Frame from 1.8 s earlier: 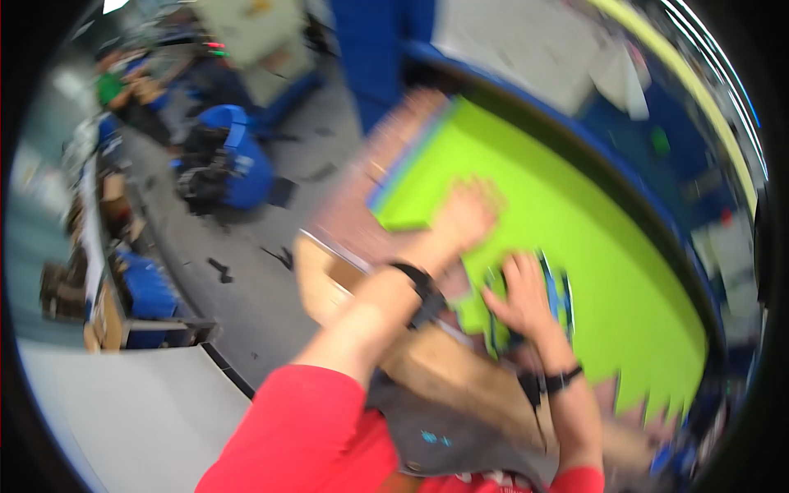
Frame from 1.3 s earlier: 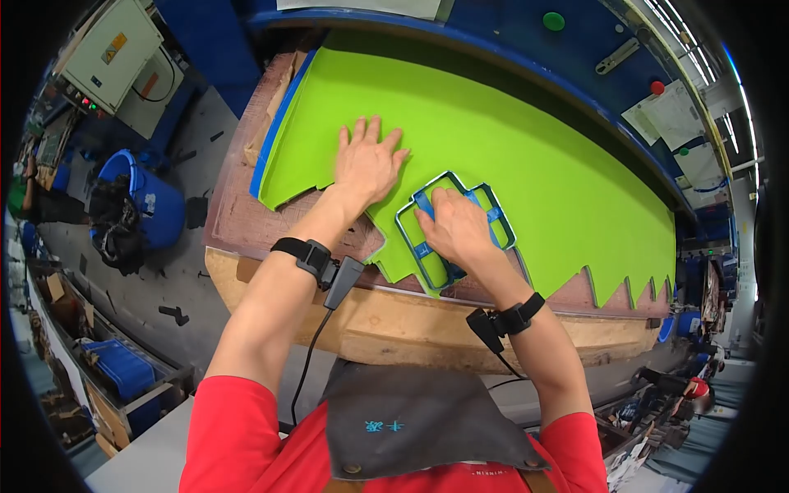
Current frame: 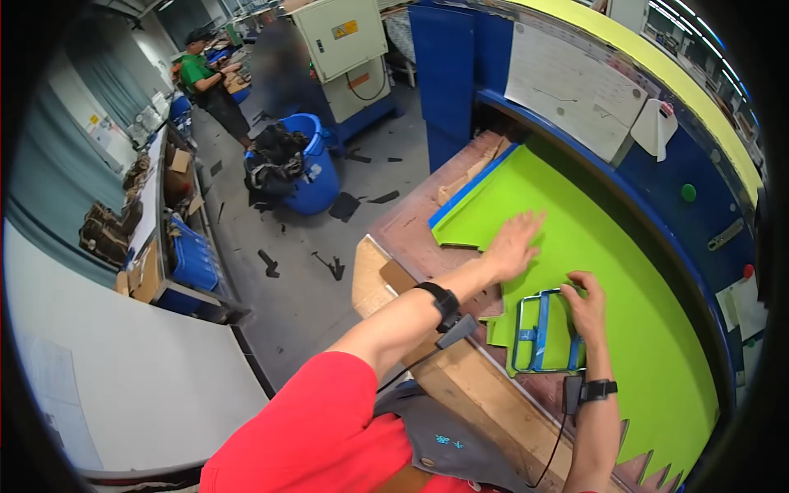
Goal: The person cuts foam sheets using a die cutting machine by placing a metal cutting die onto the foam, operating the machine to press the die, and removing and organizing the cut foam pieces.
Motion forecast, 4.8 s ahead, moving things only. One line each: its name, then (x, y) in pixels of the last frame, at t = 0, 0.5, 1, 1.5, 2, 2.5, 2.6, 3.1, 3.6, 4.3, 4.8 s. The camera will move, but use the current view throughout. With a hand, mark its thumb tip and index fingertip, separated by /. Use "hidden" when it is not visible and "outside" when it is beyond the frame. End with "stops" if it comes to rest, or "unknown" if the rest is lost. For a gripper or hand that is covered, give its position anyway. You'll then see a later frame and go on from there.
blue metal cutting die: (549, 330) (556, 321) (572, 321) (590, 373) (600, 356) (600, 353) (601, 349) (597, 355) (598, 317) (634, 293) (605, 319)
stack of cut green foam pieces: (555, 330) (557, 324) (580, 319) (599, 349) (628, 343) (632, 343) (630, 339) (622, 340) (597, 296) (581, 237) (547, 238)
left hand: (534, 248)/(539, 210) (518, 288)/(532, 259) (529, 280)/(540, 253) (542, 282)/(555, 257) (616, 351)/(607, 332) (610, 335)/(603, 331) (604, 331)/(596, 331) (591, 337)/(587, 330) (598, 286)/(593, 292) (566, 221)/(549, 224) (523, 181)/(491, 173)
right hand: (562, 290)/(569, 284) (551, 272)/(562, 300) (588, 271)/(586, 295) (612, 367)/(600, 374) (611, 359)/(602, 347) (602, 359)/(587, 362) (601, 357)/(587, 364) (613, 353)/(614, 334) (605, 310)/(597, 298) (607, 305)/(607, 298) (572, 306)/(575, 305)

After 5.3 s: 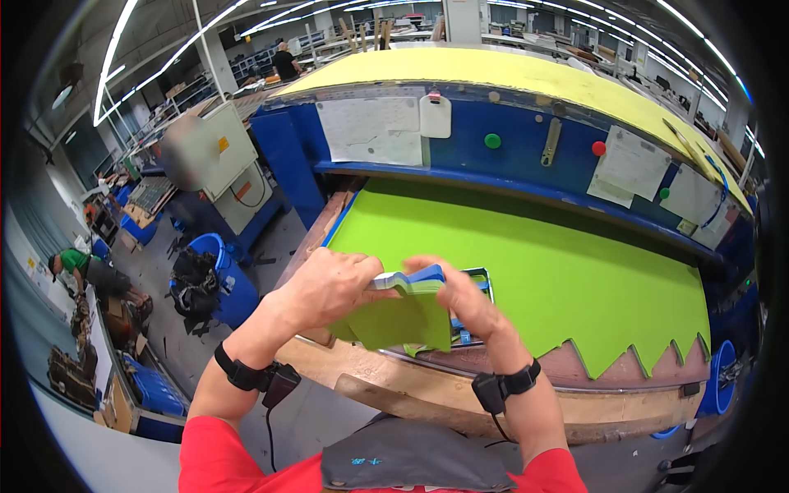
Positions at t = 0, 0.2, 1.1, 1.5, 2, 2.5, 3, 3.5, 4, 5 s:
stack of cut green foam pieces: (397, 311) (424, 316) (464, 472) outside outside hidden outside hidden outside outside
left hand: (390, 294)/(363, 280) (419, 301)/(408, 281) (456, 463)/(473, 458) outside outside unknown
right hand: (430, 287)/(420, 261) (449, 332)/(453, 300) (464, 492)/outside outside outside outside outside outside outside outside

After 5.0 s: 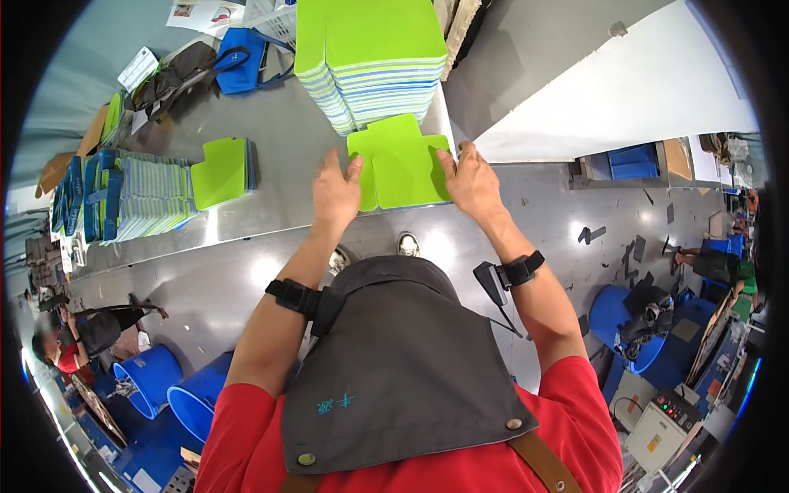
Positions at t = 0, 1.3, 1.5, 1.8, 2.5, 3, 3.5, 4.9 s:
left hand: (359, 161)/(344, 157) (309, 203)/(283, 188) (226, 319)/(224, 313) (231, 460)/(238, 455) outside outside outside outside
right hand: (443, 152)/(462, 160) (457, 141)/(465, 136) (443, 158)/(457, 140) (209, 329)/(210, 322) outside outside outside outside

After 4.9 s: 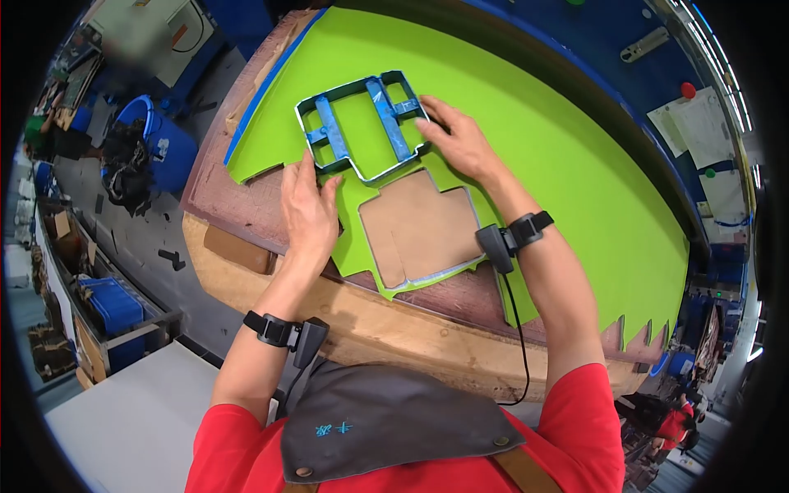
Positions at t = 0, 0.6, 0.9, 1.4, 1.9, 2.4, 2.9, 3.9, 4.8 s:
left hand: (330, 178)/(309, 148) (324, 180)/(311, 153) (321, 182)/(307, 153) (325, 179)/(312, 152) (323, 179)/(313, 153) (321, 178)/(311, 156) (322, 178)/(315, 153) (311, 187)/(298, 158) (319, 179)/(313, 156)
right hand: (420, 121)/(423, 96) (427, 134)/(420, 103) stops

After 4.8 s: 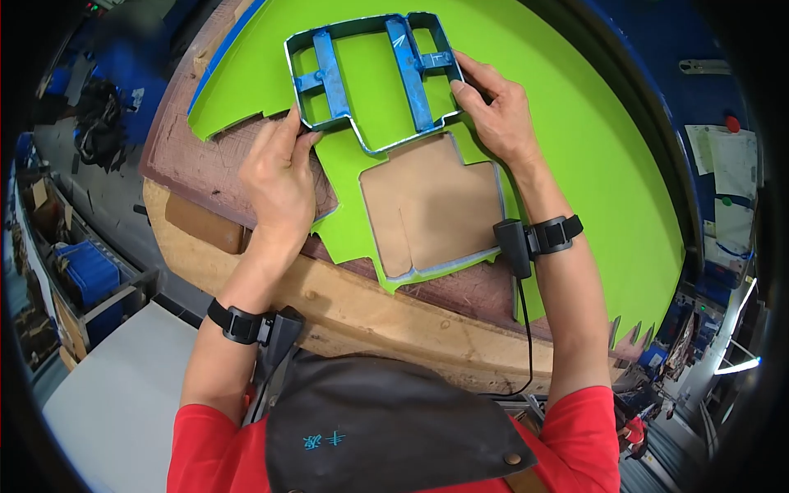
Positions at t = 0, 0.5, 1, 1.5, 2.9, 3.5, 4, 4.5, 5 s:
blue metal cutting die: (374, 79) (376, 79) (375, 79) (381, 81) (380, 70) stops
left hand: (309, 136)/(303, 105) (309, 135)/(303, 105) (310, 134)/(305, 103) (301, 143)/(289, 115) (317, 134)/(310, 88) stops
right hand: (457, 86)/(452, 58) (458, 87)/(455, 59) (457, 86)/(455, 57) (457, 88)/(455, 56) (467, 94)/(457, 54) (467, 94)/(457, 56) (472, 78)/(463, 54) (469, 93)/(462, 54) (466, 91)/(457, 52)

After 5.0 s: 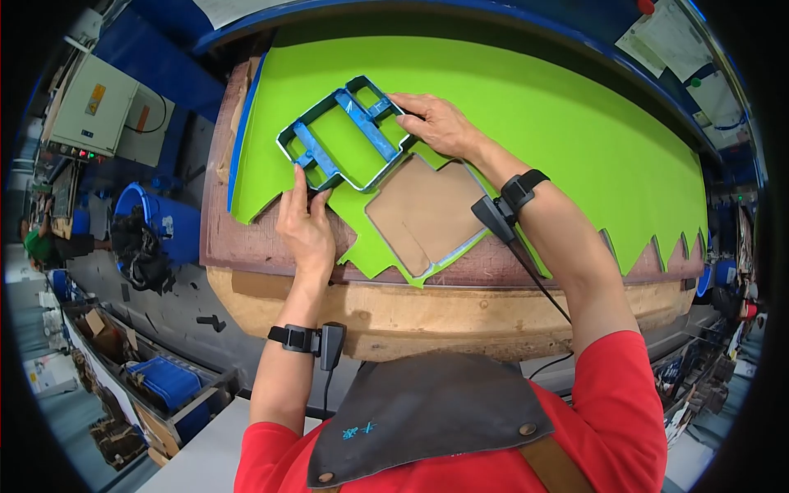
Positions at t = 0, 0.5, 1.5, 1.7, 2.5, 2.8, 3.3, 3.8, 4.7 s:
blue metal cutting die: (345, 136) (345, 136) (332, 146) (315, 150) (340, 138) (344, 134) (346, 134) (344, 134) (322, 159)
left hand: (321, 191)/(300, 165) (322, 192)/(300, 165) (316, 197)/(264, 175) (320, 198)/(279, 169) (320, 196)/(301, 166) (318, 195)/(301, 166) (318, 195)/(302, 166) (319, 195)/(301, 167) (367, 328)/(366, 320)
right hand: (403, 120)/(387, 97) (404, 119)/(389, 97) (400, 119)/(387, 100) (403, 119)/(389, 99) (401, 118)/(387, 100) (402, 119)/(388, 98) (402, 119)/(388, 98) (402, 120)/(388, 99) (584, 222)/(577, 222)

